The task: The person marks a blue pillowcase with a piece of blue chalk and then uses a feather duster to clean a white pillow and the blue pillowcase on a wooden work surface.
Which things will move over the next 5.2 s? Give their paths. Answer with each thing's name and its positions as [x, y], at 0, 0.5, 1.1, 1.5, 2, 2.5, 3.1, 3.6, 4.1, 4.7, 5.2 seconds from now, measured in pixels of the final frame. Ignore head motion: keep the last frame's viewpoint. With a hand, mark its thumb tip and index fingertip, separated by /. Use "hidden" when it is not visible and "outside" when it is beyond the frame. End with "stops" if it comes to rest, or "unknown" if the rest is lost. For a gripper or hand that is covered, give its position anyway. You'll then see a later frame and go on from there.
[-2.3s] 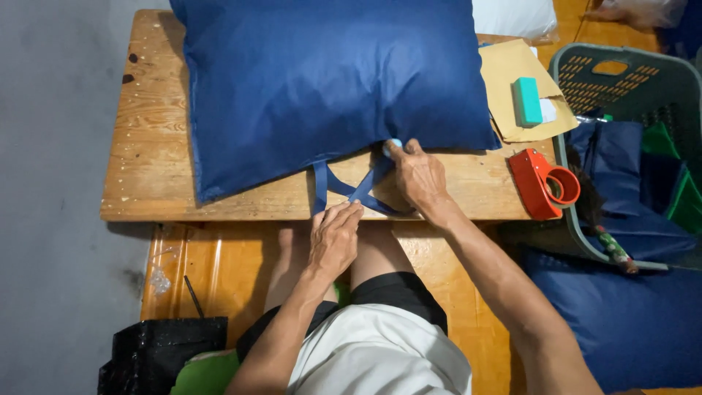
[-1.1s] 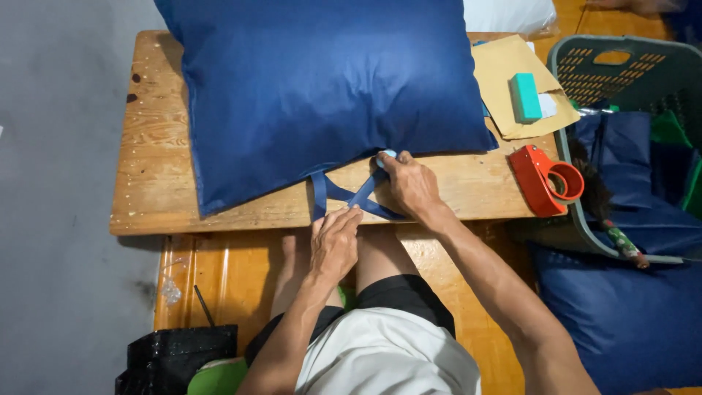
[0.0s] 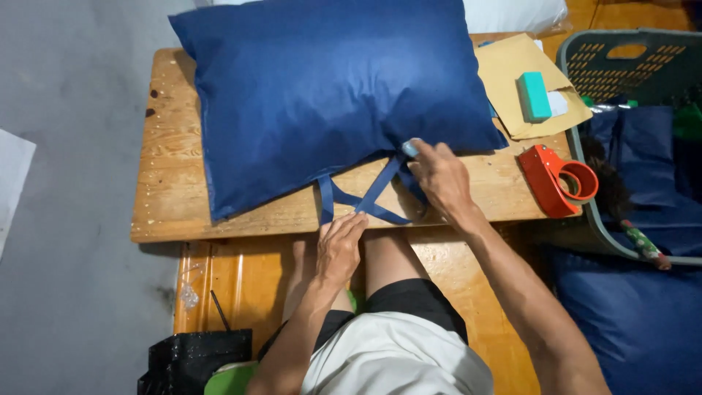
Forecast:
navy blue pillow bag with handles: [338, 90] [350, 68] [332, 63] [329, 69] [332, 68] [333, 67] [335, 70] [333, 72] [326, 66] [332, 68] [354, 80]
small light blue brush: [411, 149] [436, 157] [347, 79] [389, 116] [348, 91] [401, 130] [405, 127] [393, 117] [328, 78] [365, 160] [409, 181]
left hand: [356, 235]/[368, 222] [341, 142]/[351, 140] [328, 68]/[331, 59] [325, 70]/[327, 59] [324, 72]/[326, 62] [326, 63]/[326, 61] [327, 61]/[326, 60] [327, 65]/[326, 59] [324, 71]/[323, 64] [359, 154]/[359, 146] [382, 195]/[379, 177]
right hand: [411, 166]/[411, 142] [438, 166]/[441, 148] [362, 93]/[342, 75] [397, 128]/[382, 114] [358, 105]/[338, 86] [409, 142]/[398, 125] [416, 138]/[397, 121] [402, 127]/[389, 113] [337, 92]/[319, 71] [376, 172]/[364, 145] [418, 193]/[409, 168]

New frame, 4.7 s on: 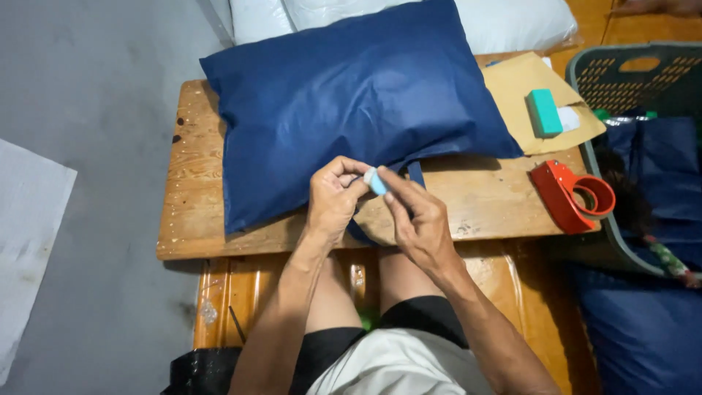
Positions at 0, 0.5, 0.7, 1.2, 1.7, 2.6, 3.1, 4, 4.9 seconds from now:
navy blue pillow bag with handles: [346, 97] [366, 108] [373, 109] [373, 103] [368, 96] [351, 76] [345, 96] stops
small light blue brush: [377, 183] [420, 202] [415, 212] [387, 224] [397, 158] [387, 66] [379, 57] [351, 117] [338, 137]
left hand: [373, 176]/[372, 168] [395, 216]/[392, 198] [391, 229]/[395, 197] [348, 193]/[380, 165] [334, 147]/[385, 123] [334, 4]/[371, 8] [378, 52]/[378, 40] [380, 57]/[377, 56] [377, 54]/[377, 57]
right hand: [388, 194]/[376, 169] [430, 214]/[420, 189] [426, 225]/[415, 200] [400, 238]/[386, 218] [414, 176]/[402, 150] [398, 81]/[393, 50] [380, 67]/[379, 50] [355, 127]/[346, 116] [346, 147]/[339, 133]

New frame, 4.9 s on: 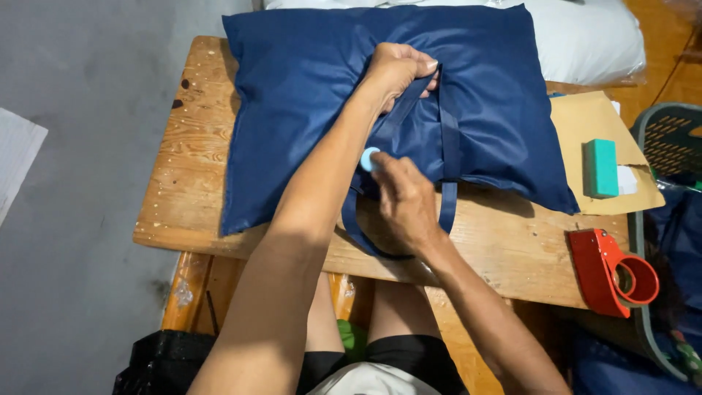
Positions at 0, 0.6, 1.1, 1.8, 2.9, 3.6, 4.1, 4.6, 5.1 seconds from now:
navy blue pillow bag with handles: [389, 108] [390, 108] [385, 109] [386, 106] [388, 111] [385, 121] [398, 130] stops
small light blue brush: [372, 160] [395, 126] [360, 176] [360, 200] [459, 228] [550, 196] [480, 273] [536, 277] [578, 150]
left hand: [437, 64]/[436, 67] [434, 66]/[434, 66] [430, 69]/[430, 69] [432, 70]/[433, 71] [437, 80]/[440, 79] [349, 198]/[337, 200] [328, 197]/[316, 194] [331, 205]/[319, 203] [334, 208]/[325, 207]
right hand: [379, 174]/[374, 157] [402, 137]/[397, 119] [364, 203]/[364, 194] [379, 223]/[367, 199] [462, 241]/[476, 217] [539, 201]/[544, 197] [464, 279]/[471, 277] [530, 280]/[558, 276] [568, 169]/[583, 158]

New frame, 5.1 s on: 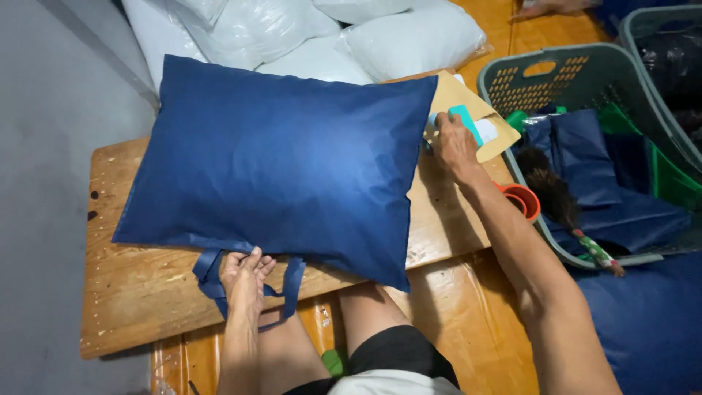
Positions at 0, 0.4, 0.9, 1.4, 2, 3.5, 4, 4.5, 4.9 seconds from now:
navy blue pillow bag with handles: [285, 165] [277, 164] [257, 201] [267, 201] [271, 199] [265, 183] [264, 186] [238, 197] [242, 195]
small light blue brush: [435, 122] [445, 142] stops
brown feather duster: [557, 203] [557, 203] [557, 203] [551, 188] [606, 172] [260, 275] [209, 241] [165, 280] [14, 159]
left hand: [259, 248]/[251, 251] [257, 247]/[251, 252] [320, 278]/[318, 285] [327, 272]/[331, 275] [173, 328]/[158, 323] [224, 359]/[224, 349] [236, 356]/[237, 352] [244, 361]/[247, 363] [245, 358]/[250, 360]
right hand: [435, 139]/[439, 127] [429, 161]/[426, 155] [399, 189]/[412, 158] [562, 199]/[580, 206] [583, 232]/[581, 250] [344, 294]/[311, 281] [308, 276]/[267, 262] [214, 233]/[232, 233] [149, 228]/[64, 196]

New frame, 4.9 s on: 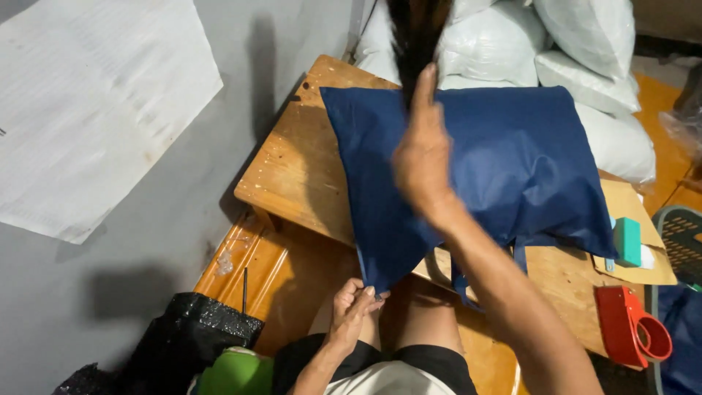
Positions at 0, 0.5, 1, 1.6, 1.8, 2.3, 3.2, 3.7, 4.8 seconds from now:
navy blue pillow bag with handles: [466, 170] [469, 178] [464, 177] [476, 181] [474, 175] [470, 174] [454, 173] [468, 178] [497, 159]
brown feather duster: [417, 44] [369, 155] [421, 175] [386, 251] [483, 221] [490, 222] [583, 119] [499, 207] [502, 205]
left hand: [372, 289]/[369, 293] [370, 290]/[367, 292] [362, 290]/[360, 291] [376, 267]/[373, 277] [371, 255]/[368, 258] [378, 261]/[370, 263] [377, 276]/[363, 272] [407, 249]/[401, 243] [424, 195]/[419, 185]
right hand: [422, 148]/[419, 89] [403, 216]/[386, 170] [456, 257]/[444, 221] [439, 311]/[444, 274] [469, 299]/[477, 274] [478, 298]/[484, 279] [587, 162]/[581, 159] [509, 280]/[515, 254] [518, 279]/[530, 255]

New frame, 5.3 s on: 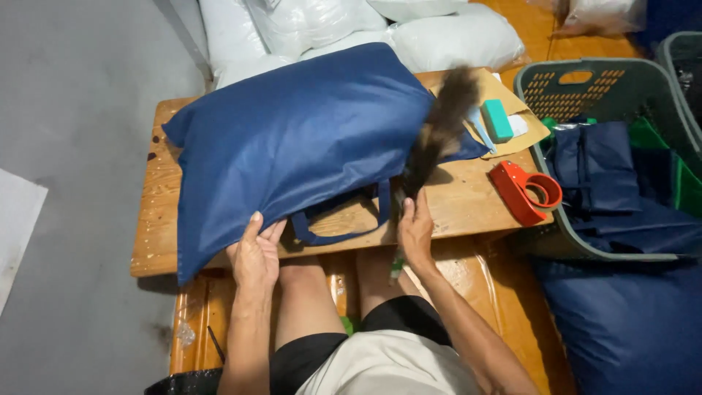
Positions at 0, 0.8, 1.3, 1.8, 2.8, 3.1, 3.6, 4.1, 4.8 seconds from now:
navy blue pillow bag with handles: [302, 143] [277, 142] [275, 131] [285, 147] [270, 116] [270, 125] [256, 142] [250, 149] [256, 137]
brown feather duster: [433, 143] [408, 162] [372, 183] [357, 207] [342, 150] [398, 187] [314, 200] [270, 179] [337, 143]
left hand: [260, 211]/[250, 205] [226, 157]/[182, 178] [248, 211]/[213, 219] [326, 262]/[325, 265] [265, 216]/[262, 222] [256, 224]/[251, 228] [226, 268]/[226, 274] [240, 269]/[245, 275] [198, 194]/[204, 217]
right hand: [403, 202]/[407, 191] [382, 234]/[381, 224] [384, 247]/[396, 231] [423, 239]/[403, 222] [357, 229]/[356, 213] [370, 239]/[364, 239] [362, 259]/[355, 252] [355, 213]/[326, 192] [341, 216]/[349, 199]

